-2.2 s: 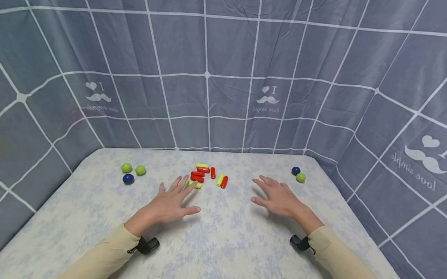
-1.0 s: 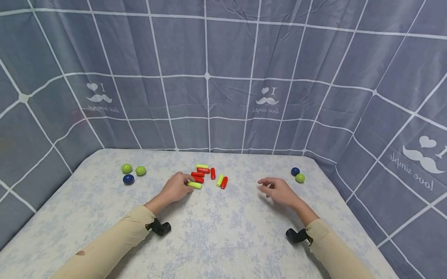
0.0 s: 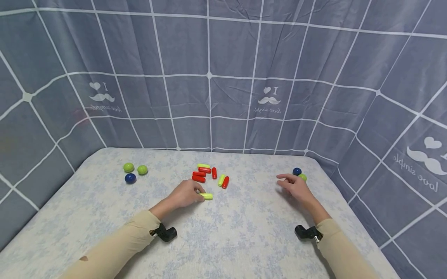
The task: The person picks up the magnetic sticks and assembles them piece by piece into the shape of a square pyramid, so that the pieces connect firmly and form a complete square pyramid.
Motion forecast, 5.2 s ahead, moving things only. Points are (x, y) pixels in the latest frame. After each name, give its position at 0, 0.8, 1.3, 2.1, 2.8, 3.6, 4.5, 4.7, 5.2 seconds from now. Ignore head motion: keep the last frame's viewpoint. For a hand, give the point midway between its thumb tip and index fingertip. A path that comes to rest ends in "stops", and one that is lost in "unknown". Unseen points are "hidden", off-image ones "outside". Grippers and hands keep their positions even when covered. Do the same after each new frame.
yellow-green magnetic stick: (206, 196) (213, 201) (219, 203) stops
green magnetic ball: (302, 178) (302, 178) (302, 178) (302, 179) (300, 180) (290, 184) (267, 188) (262, 189) (251, 193)
left hand: (202, 198) (209, 205) (215, 206) stops
right hand: (276, 179) (295, 173) (301, 173) (299, 177) (298, 179) (286, 184) (263, 187) (257, 189) (246, 193)

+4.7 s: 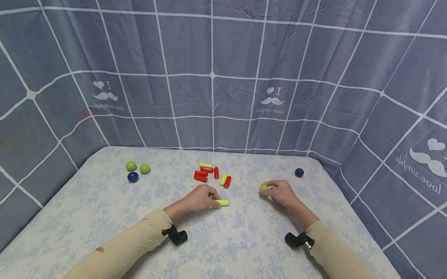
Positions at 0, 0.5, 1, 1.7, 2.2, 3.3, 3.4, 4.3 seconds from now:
green magnetic ball: (264, 189) (254, 193) (243, 197) (239, 198) stops
left hand: (219, 206) (218, 206) (218, 206) (224, 202) (225, 201) (195, 189) (191, 187) (151, 174)
right hand: (259, 189) (248, 193) (237, 197) (233, 198) stops

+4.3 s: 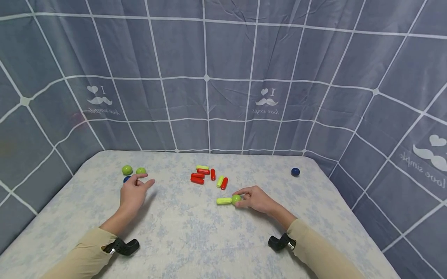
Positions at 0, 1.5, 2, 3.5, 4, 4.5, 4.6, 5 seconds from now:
blue magnetic ball: (128, 180) (133, 182) (144, 184) (192, 198) (205, 200) (211, 199) stops
left hand: (147, 177) (129, 182) (141, 184) (192, 198) (205, 200) (212, 199) (212, 200) (214, 204)

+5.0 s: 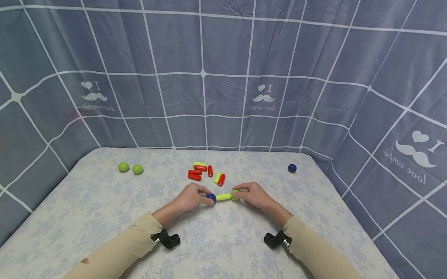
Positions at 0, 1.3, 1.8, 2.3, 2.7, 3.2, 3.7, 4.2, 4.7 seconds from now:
yellow-green magnetic stick: (223, 197) (233, 200) stops
blue magnetic ball: (211, 198) (234, 210) stops
left hand: (211, 201) (231, 217) (225, 204) (221, 184) (220, 182) (220, 182) (219, 186) (218, 188) (214, 190)

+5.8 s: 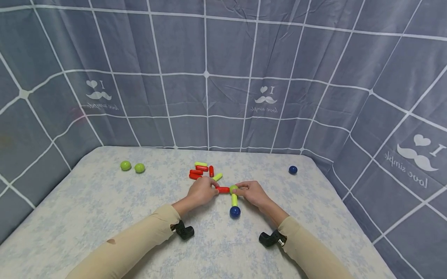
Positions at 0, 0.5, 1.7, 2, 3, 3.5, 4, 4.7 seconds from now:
left hand: (216, 191) (216, 190) (187, 177) (177, 172) (144, 164) (136, 165) (136, 167) (145, 169)

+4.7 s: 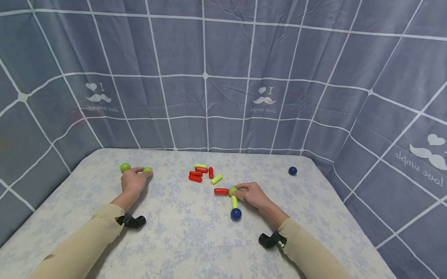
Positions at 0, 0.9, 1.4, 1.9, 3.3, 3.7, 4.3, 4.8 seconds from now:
green magnetic ball: (233, 191) (233, 192) (233, 191) (233, 191) (233, 191) (233, 191) (239, 196) (243, 203)
blue magnetic ball: (236, 214) (236, 214) (236, 214) (236, 214) (236, 214) (237, 214) (230, 217) (222, 212)
red magnetic stick: (221, 191) (221, 191) (221, 191) (221, 191) (221, 191) (222, 192) (228, 192) (237, 194)
green magnetic ball: (147, 172) (172, 179) (185, 185) (196, 189) (209, 191) (209, 191) (218, 187) (231, 185)
left hand: (144, 171) (169, 178) (183, 183) (194, 188) (223, 206) (233, 216) (230, 220) (223, 216)
right hand: (230, 191) (230, 191) (230, 191) (230, 191) (229, 189) (228, 189) (235, 196) (241, 204)

